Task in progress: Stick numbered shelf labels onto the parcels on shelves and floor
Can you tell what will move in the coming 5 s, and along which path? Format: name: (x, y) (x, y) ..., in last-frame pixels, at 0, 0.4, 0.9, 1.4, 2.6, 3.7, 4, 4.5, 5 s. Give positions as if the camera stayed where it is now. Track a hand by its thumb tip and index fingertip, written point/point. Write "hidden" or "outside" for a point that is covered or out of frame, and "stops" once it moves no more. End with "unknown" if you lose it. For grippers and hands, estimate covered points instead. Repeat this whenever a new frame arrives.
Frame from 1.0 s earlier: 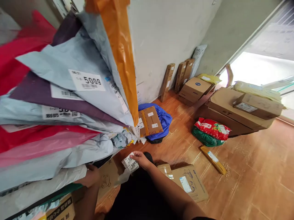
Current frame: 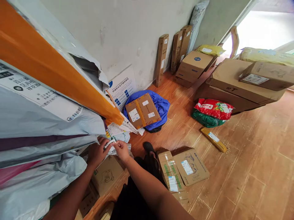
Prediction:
long strip of numbered labels: (113, 149) (113, 148) (115, 149) (128, 160) (125, 159) (127, 158) (128, 158) (127, 159) (120, 162)
left hand: (110, 143)/(109, 144) (111, 140)/(109, 143) (111, 140)/(108, 141) (111, 140)/(108, 138) (110, 140)/(109, 138) (112, 144)/(109, 141) (112, 144)/(109, 141) (112, 144)/(109, 142) (111, 159)/(113, 154)
right hand: (112, 142)/(114, 146) (113, 143)/(115, 147) (114, 144)/(117, 149) (128, 149)/(132, 157) (125, 148)/(130, 155) (126, 149)/(132, 157) (127, 149)/(132, 156) (126, 149)/(130, 157) (122, 154)/(124, 161)

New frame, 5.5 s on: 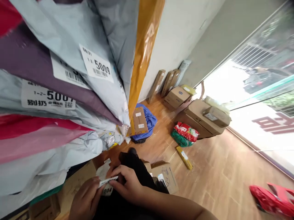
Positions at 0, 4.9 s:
right hand: (109, 184)/(109, 179) (168, 216)/(167, 214)

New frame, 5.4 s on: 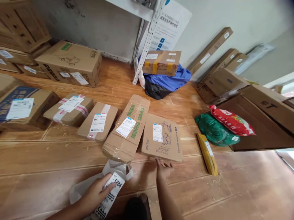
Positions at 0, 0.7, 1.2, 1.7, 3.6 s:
long strip of numbered labels: (108, 197) (100, 196) (95, 201) (73, 204) (48, 174)
white label 5004: (117, 182) (111, 171) (113, 164) (113, 163) (114, 162)
left hand: (116, 182)/(116, 184) (112, 170)/(111, 174) (103, 184)/(101, 187) (76, 191)/(81, 194) (51, 158)/(59, 163)
right hand: (157, 156)/(160, 161) (113, 172)/(115, 173) (115, 163)/(116, 165) (115, 164)/(115, 168) (86, 141)/(86, 144)

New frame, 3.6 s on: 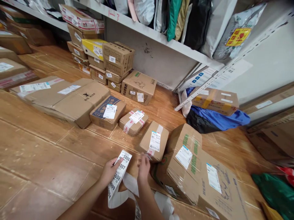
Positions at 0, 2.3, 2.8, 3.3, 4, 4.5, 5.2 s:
long strip of numbered labels: (118, 173) hidden hidden hidden (61, 143) (64, 139) (48, 136)
white label 5007: (121, 167) hidden hidden hidden (92, 127) hidden hidden

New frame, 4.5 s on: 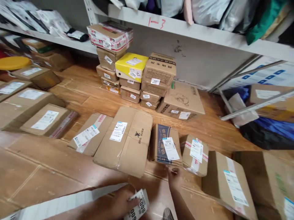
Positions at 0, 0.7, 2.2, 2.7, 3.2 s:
long strip of numbered labels: (138, 205) (125, 208) (112, 197) (103, 209) (107, 204)
left hand: (140, 197)/(133, 208) (127, 191)/(123, 209) (116, 193)/(114, 194) (108, 195)/(111, 198) unknown
right hand: (168, 165)/(172, 167) (132, 188)/(134, 185) (124, 175)/(123, 176) unknown

